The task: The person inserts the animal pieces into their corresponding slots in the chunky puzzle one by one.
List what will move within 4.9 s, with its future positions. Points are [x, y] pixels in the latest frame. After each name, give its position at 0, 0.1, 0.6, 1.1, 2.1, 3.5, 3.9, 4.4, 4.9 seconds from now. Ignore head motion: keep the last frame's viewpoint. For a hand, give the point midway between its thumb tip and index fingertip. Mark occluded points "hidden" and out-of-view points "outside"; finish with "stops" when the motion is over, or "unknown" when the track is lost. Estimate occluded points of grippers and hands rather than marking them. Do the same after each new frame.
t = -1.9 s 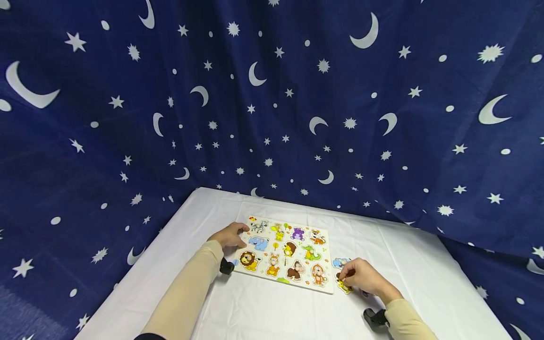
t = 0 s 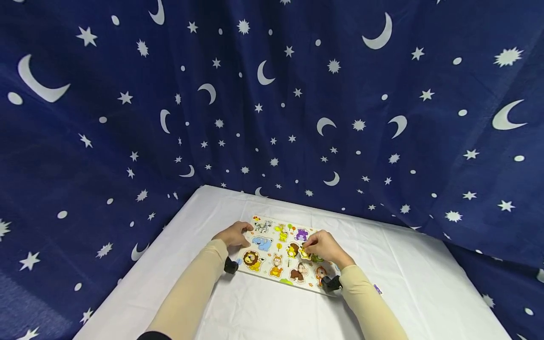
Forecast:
yellow and brown hedgehog puzzle piece: [305, 254] [303, 253] [294, 252] stops
right hand: [311, 253] [308, 252] [300, 251] [297, 253] [298, 253] [321, 250] [334, 257] [351, 267] [354, 272]

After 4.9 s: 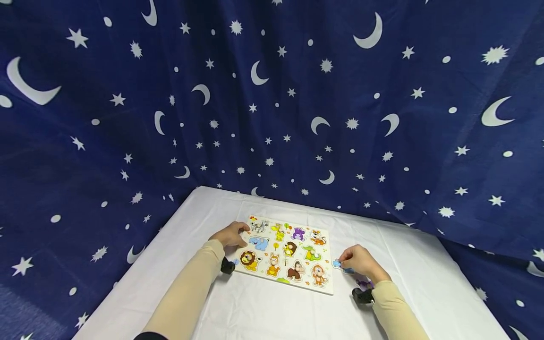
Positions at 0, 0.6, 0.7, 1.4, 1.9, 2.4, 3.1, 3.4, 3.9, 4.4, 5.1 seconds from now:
blue elephant puzzle piece: [343, 265] [343, 265] [344, 265] [329, 258] [311, 253] [295, 248] [276, 243] [270, 244] [263, 244] [257, 244] [258, 243]
right hand: [350, 269] [351, 267] [350, 267] [335, 261] [317, 256] [300, 250] [281, 245] [274, 245] [266, 244] [260, 245] [260, 245]

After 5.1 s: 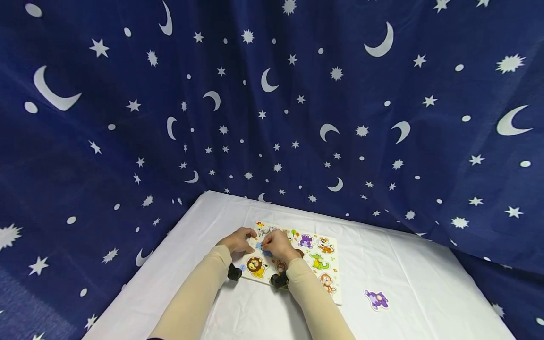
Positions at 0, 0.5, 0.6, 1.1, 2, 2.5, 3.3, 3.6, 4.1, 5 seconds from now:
purple hippo puzzle piece: [377, 299] [377, 299] [377, 299] [377, 299] [377, 299] [377, 302] [377, 301] [372, 298] [360, 290] [338, 267]
right hand: [267, 251] [281, 245] [287, 244] [319, 254] [366, 281] [386, 298] [389, 304] [385, 299] [369, 290] [344, 265]

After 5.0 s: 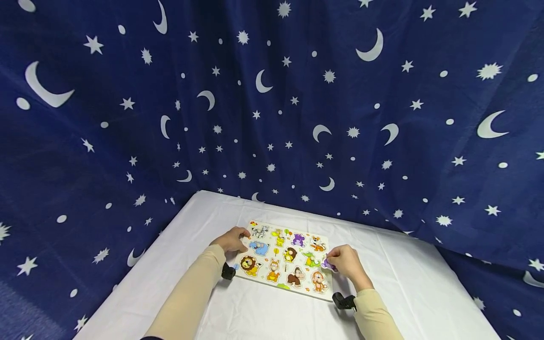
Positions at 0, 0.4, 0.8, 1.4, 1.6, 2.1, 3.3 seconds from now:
purple hippo puzzle piece: [330, 264] [321, 256] [315, 250] [305, 245] [301, 242] stops
right hand: [336, 263] [327, 255] [320, 250] [310, 245] [307, 241] stops

